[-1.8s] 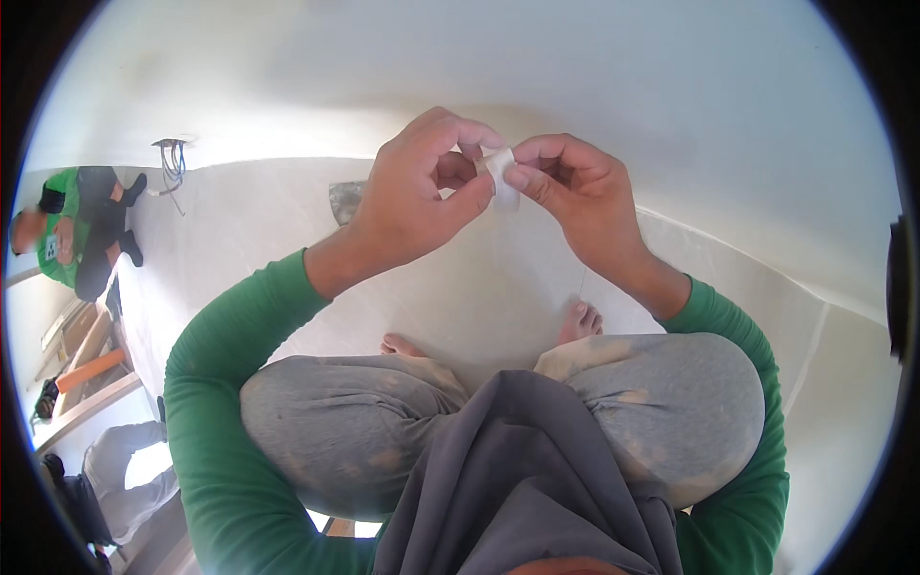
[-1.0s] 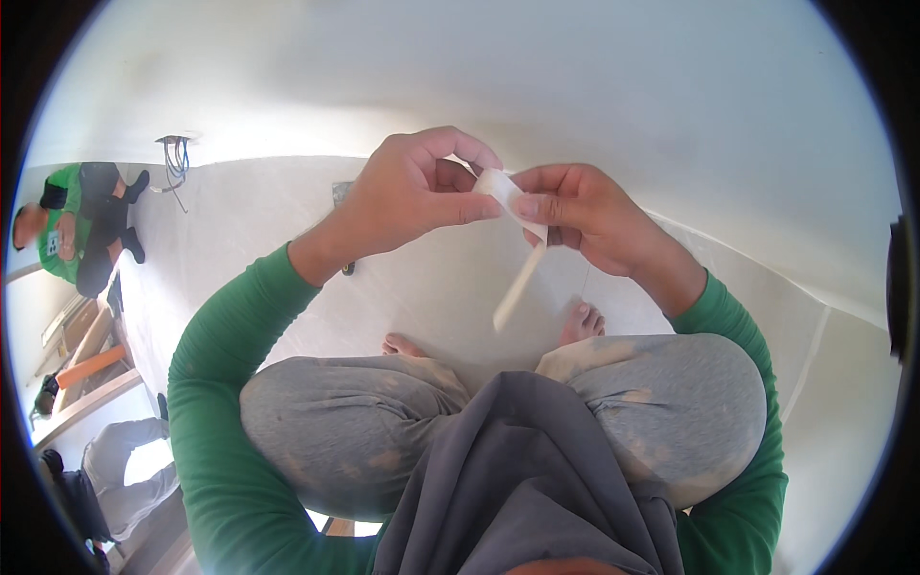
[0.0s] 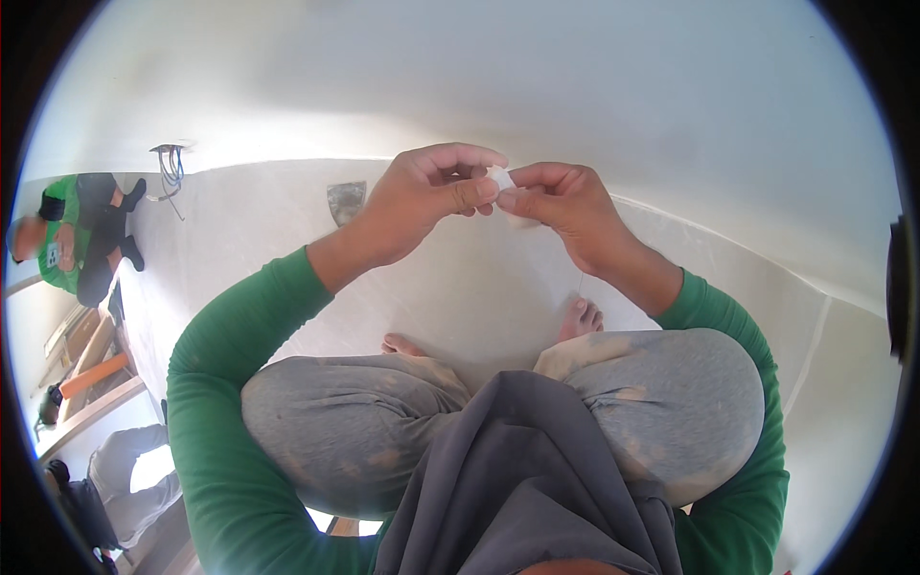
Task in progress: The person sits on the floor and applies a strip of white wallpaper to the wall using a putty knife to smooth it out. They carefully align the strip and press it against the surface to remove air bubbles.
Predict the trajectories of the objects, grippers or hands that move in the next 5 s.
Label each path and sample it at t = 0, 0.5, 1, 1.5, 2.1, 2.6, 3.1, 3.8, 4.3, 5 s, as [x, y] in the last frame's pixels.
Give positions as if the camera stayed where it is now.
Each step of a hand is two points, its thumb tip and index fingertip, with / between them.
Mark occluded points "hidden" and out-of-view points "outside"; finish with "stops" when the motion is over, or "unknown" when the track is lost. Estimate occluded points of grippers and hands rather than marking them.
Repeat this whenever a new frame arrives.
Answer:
white tape strip: [502, 181] [494, 179] [500, 182] [507, 183] [503, 179] [506, 178] [515, 180] [504, 186] [507, 196] [512, 203]
left hand: [494, 183]/[500, 173] [480, 158]/[497, 165] [484, 151]/[499, 148] [495, 167]/[502, 169] [502, 172]/[508, 178] [496, 161]/[515, 168] [503, 159]/[512, 179] [489, 162]/[500, 183] [497, 196]/[508, 217] [508, 173]/[505, 219]
right hand: [505, 196]/[499, 188] [509, 189]/[507, 179] [501, 191]/[499, 170] [504, 206]/[513, 176] [504, 197]/[512, 182] [511, 193]/[505, 179] [513, 184]/[518, 180] [508, 204]/[506, 167] [509, 208]/[519, 197] [504, 220]/[518, 194]

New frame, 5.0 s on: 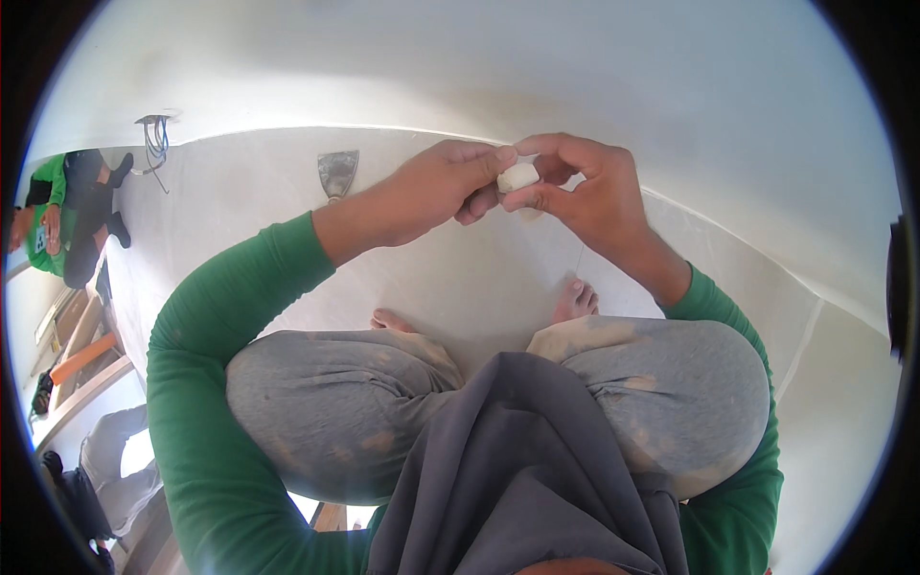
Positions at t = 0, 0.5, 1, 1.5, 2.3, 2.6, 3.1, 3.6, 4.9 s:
white tape strip: [517, 178] [550, 266] [549, 272] [567, 265] [626, 226] [654, 207] hidden hidden [706, 312]
putty knife with black and yellow handle: [338, 190] [338, 190] [338, 190] [333, 186] [403, 164] [414, 182] [444, 163] [480, 217] [549, 240]
left hand: [516, 147]/[509, 195] [439, 219]/[455, 209] [363, 227]/[362, 224] [343, 220]/[332, 184] [407, 201]/[413, 174] [418, 208]/[423, 181] [446, 204]/[447, 167] [471, 274]/[483, 260] [545, 293]/[540, 288]
right hand: [509, 196]/[524, 170] [525, 248]/[523, 244] [531, 282]/[530, 280] [546, 269]/[551, 270] [643, 234]/[633, 233] [642, 228]/[644, 221] [674, 236]/[667, 227] [668, 308]/[658, 296] [692, 312]/[686, 284]

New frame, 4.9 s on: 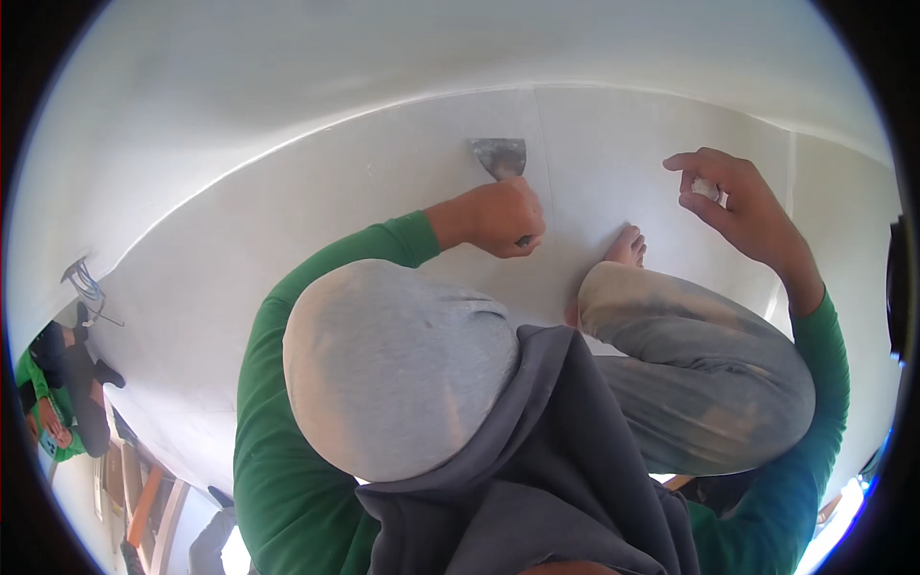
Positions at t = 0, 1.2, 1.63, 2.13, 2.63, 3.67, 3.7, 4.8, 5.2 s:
white tape strip: [706, 190] [707, 208] [703, 211] [702, 211] [702, 210] [703, 212] [704, 212] [696, 214] hidden
putty knife with black and yellow handle: [507, 175] [521, 122] [528, 136] [530, 120] [529, 114] [535, 119] [536, 132] [513, 219] [439, 205]
left hand: [527, 228]/[519, 226] [563, 174]/[544, 168] [567, 181]/[546, 174] [571, 172]/[552, 164] [570, 166]/[553, 162] [580, 169]/[563, 163] [578, 178]/[561, 171] [534, 284]/[530, 279] [419, 282]/[406, 260]
right hand: [691, 195]/[674, 167] [693, 216]/[677, 188] [689, 220]/[675, 192] [689, 221]/[675, 193] [688, 220]/[674, 193] [690, 223]/[675, 196] [691, 223]/[675, 195] [689, 226]/[671, 204] [654, 180]/[631, 165]

